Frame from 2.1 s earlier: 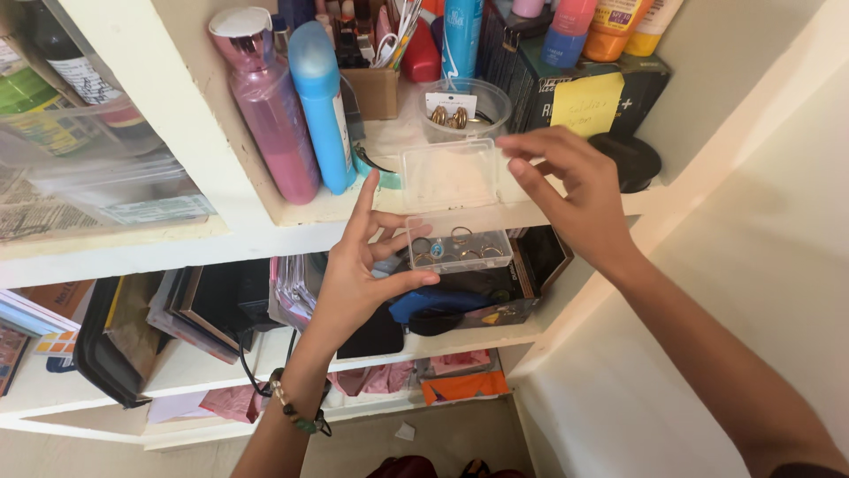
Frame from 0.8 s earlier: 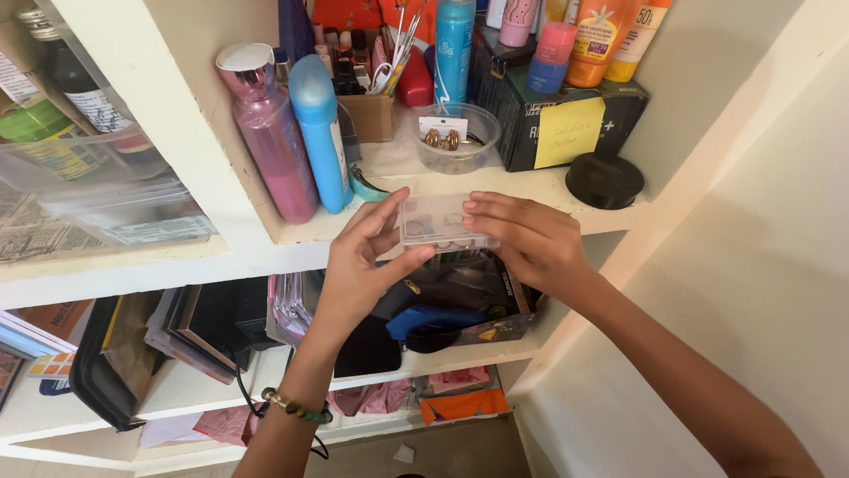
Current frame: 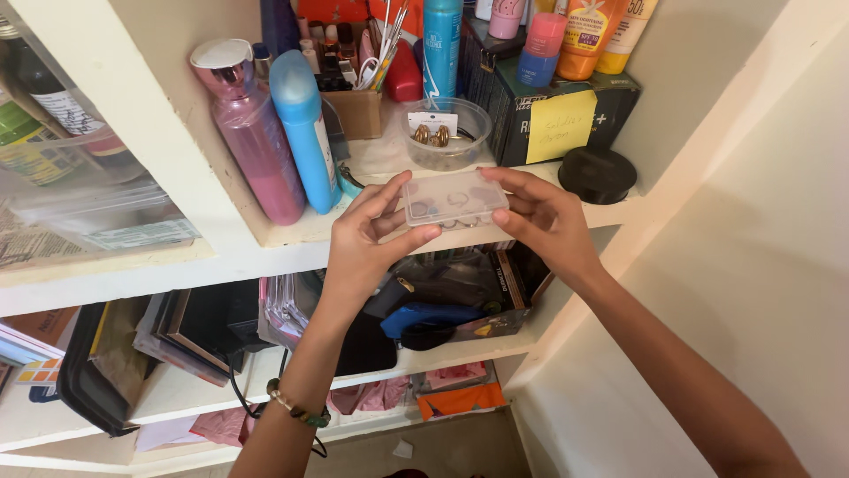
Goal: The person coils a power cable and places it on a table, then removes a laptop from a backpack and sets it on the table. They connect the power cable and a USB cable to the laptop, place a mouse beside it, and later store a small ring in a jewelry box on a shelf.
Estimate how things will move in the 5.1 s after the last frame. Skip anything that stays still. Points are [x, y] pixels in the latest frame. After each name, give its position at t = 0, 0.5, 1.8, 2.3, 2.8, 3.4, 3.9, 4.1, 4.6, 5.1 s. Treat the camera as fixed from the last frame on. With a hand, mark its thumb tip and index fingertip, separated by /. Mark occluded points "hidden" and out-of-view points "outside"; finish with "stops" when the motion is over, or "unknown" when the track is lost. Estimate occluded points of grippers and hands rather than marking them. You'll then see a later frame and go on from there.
clear plastic jewelry box with rings: [455, 200] [462, 197] [468, 196] [479, 199] [487, 200] [411, 193] hidden hidden hidden hidden
left hand: [432, 232]/[409, 175] [438, 235]/[417, 172] [445, 226]/[429, 169] [474, 234]/[439, 180] [473, 227]/[442, 184] [251, 310]/[244, 297] outside outside outside outside
right hand: [499, 215]/[489, 173] [500, 223]/[497, 173] [513, 212]/[513, 211] [511, 217]/[515, 199] [522, 216]/[525, 200] [374, 264]/[369, 255] outside outside outside outside

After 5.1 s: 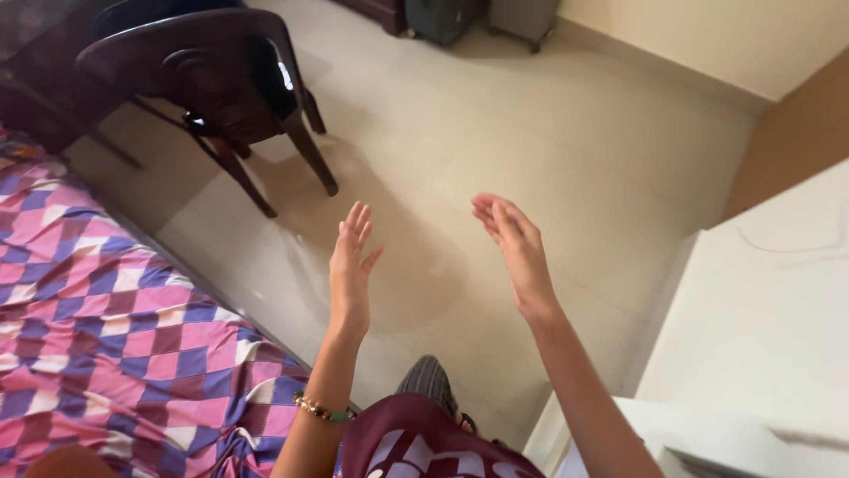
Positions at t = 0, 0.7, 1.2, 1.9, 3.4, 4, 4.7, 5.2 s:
black backpack: [206, 40] [206, 40] [206, 40] [198, 116] [217, 90] [202, 92] [191, 119] [165, 70]
right hand: [502, 205]/[480, 200] [352, 28]/[340, 40] outside outside [196, 44]/[197, 54] [151, 28]/[150, 43] [133, 33]/[126, 45] [124, 8]/[120, 22]

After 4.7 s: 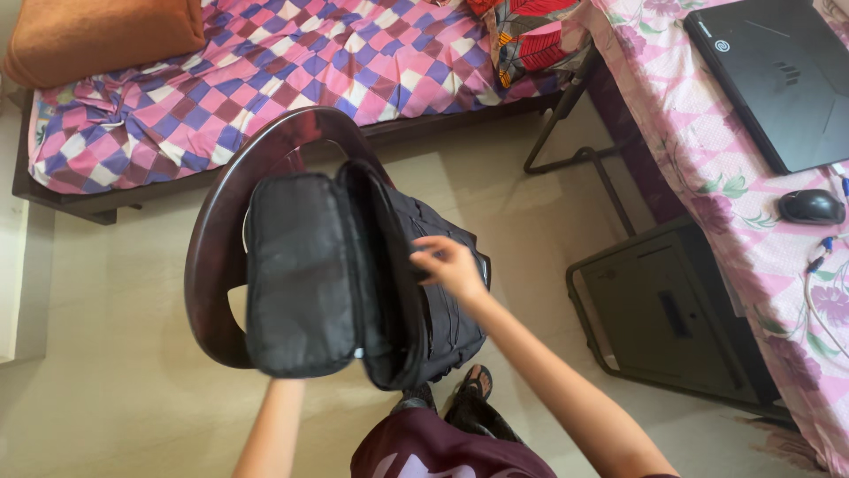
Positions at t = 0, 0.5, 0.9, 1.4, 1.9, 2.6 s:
black backpack: [378, 281] [429, 278] [435, 284] [465, 287] [465, 294] [432, 288]
left hand: [288, 322]/[307, 315] [287, 343]/[284, 331] [397, 279]/[355, 244] [420, 282]/[404, 251] [393, 282]/[377, 252] [399, 287]/[377, 255]
right hand: [416, 258]/[413, 244] [491, 258]/[485, 246] [518, 249]/[515, 234] [508, 295]/[484, 276] [491, 329]/[489, 329] [432, 335]/[402, 296]

